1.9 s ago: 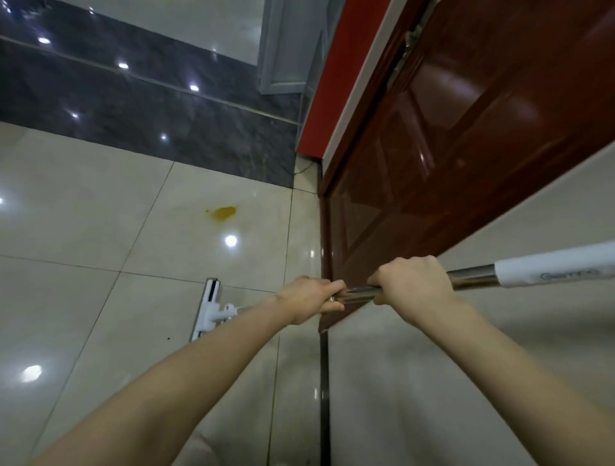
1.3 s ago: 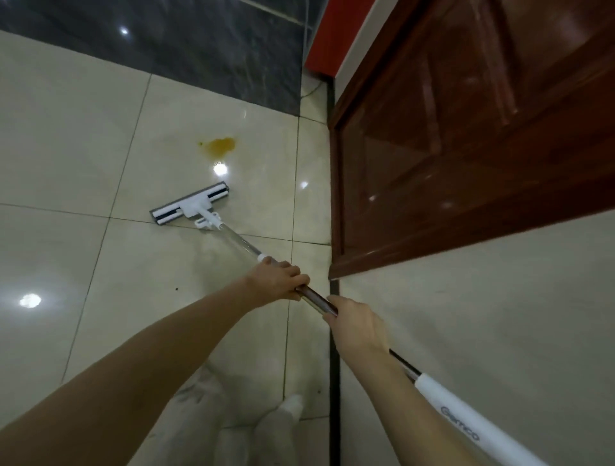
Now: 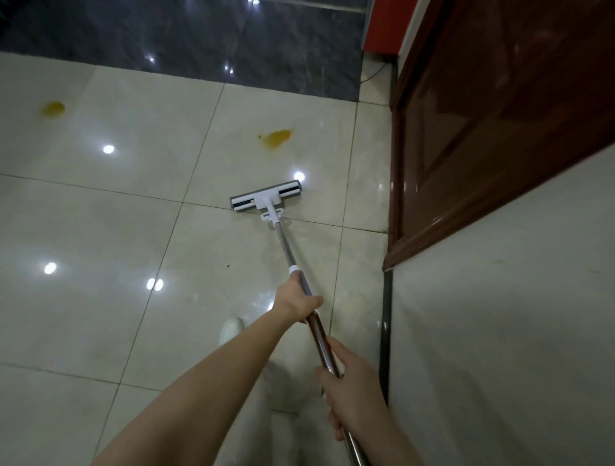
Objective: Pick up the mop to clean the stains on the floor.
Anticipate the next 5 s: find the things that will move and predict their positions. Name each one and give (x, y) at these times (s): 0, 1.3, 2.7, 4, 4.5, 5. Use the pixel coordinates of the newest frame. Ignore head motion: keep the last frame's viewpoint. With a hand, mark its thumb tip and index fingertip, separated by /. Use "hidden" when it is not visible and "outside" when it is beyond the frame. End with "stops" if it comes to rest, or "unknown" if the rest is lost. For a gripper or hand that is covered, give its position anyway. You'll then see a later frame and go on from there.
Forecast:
white and steel sponge mop: (311, 313) (268, 157) (250, 76) (251, 83) (220, 38) (218, 64)
left hand: (318, 299)/(301, 274) (277, 153)/(270, 141) (259, 78)/(255, 73) (259, 87)/(252, 82) (228, 41)/(223, 39) (227, 68)/(220, 64)
right hand: (317, 366)/(314, 327) (263, 171)/(274, 159) (247, 78)/(250, 69) (248, 88)/(250, 68) (218, 42)/(218, 28) (226, 74)/(215, 48)

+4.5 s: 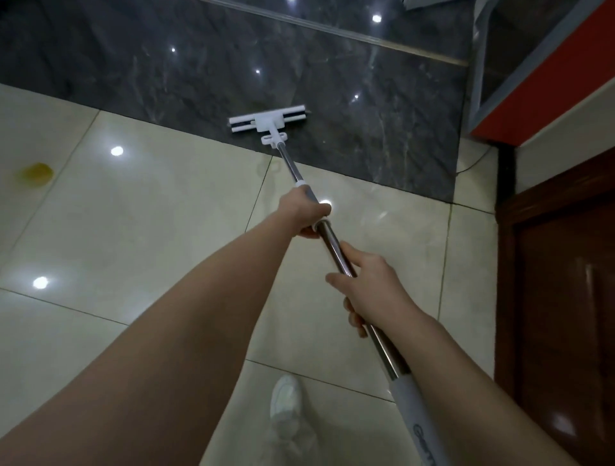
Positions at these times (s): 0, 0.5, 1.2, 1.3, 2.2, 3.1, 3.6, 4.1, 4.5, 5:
white and steel sponge mop: (322, 225) (338, 353) outside outside outside outside outside outside outside outside
left hand: (329, 210)/(316, 196) (340, 317)/(322, 292) outside outside outside outside outside outside outside outside
right hand: (332, 274)/(333, 236) outside/(359, 385) outside outside outside outside outside outside outside outside

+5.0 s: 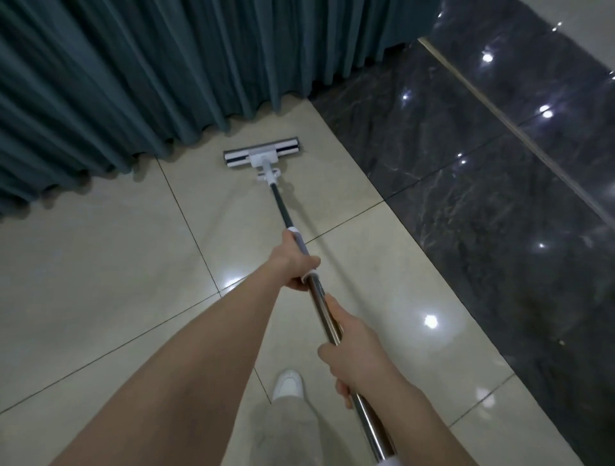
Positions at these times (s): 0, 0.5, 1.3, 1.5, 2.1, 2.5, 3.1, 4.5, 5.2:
white and steel sponge mop: (311, 277) outside outside outside outside outside outside outside outside
left hand: (317, 261)/(299, 241) outside/(340, 428) outside outside outside outside outside outside outside
right hand: (331, 347)/(320, 287) outside unknown

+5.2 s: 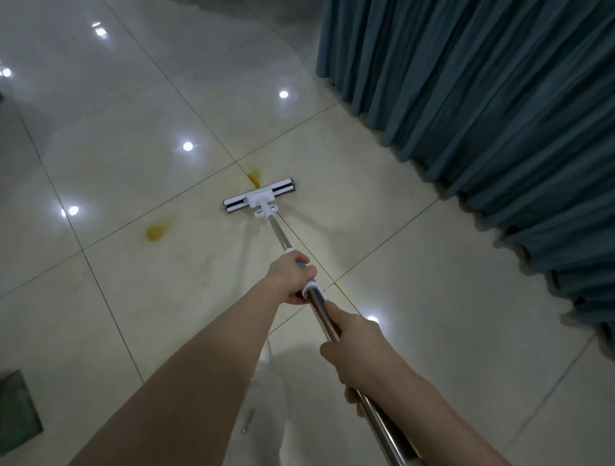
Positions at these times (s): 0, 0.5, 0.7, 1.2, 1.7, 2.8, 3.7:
white and steel sponge mop: (311, 289) (235, 170) (219, 156) (218, 197) (255, 396) (133, 181) (129, 364)
left hand: (315, 272)/(312, 265) (241, 164)/(243, 159) (226, 150)/(228, 144) (232, 193)/(229, 183) (267, 372)/(260, 347) (148, 175)/(148, 167) (148, 341)/(144, 326)
right hand: (335, 344)/(312, 307) (237, 194)/(235, 167) (219, 176)/(218, 151) (219, 227)/(217, 192) (264, 456)/(267, 389) (127, 206)/(122, 181) (121, 436)/(115, 371)

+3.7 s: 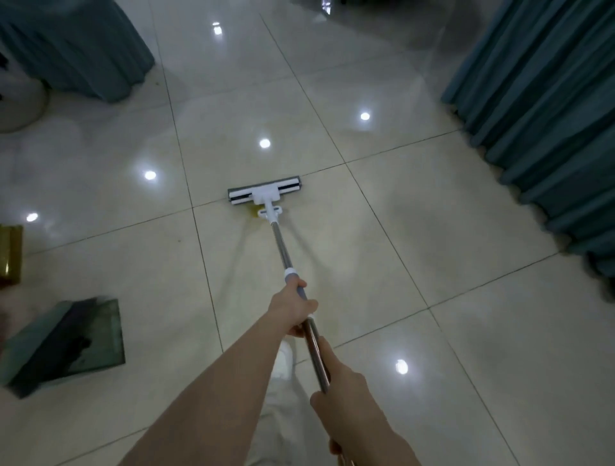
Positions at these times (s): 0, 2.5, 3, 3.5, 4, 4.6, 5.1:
white and steel sponge mop: (307, 320) outside (203, 386) (161, 397) outside outside outside
left hand: (312, 304)/(306, 288) outside (219, 357)/(221, 334) (182, 362)/(184, 341) outside outside outside
right hand: (321, 390)/(313, 321) outside outside/(192, 398) outside/(152, 408) outside unknown

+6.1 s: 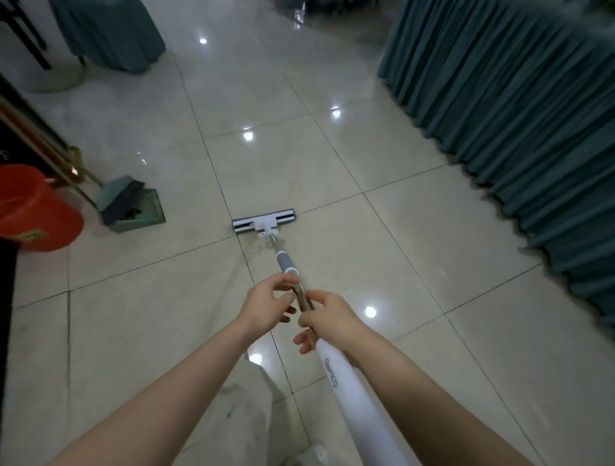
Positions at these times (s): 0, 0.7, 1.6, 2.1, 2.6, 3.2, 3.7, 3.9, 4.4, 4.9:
white and steel sponge mop: (294, 279) (258, 141) outside outside outside outside hidden hidden hidden outside
left hand: (289, 296)/(299, 284) (305, 182)/(292, 132) outside outside outside unknown
right hand: (304, 325)/(291, 305) outside outside outside outside unknown

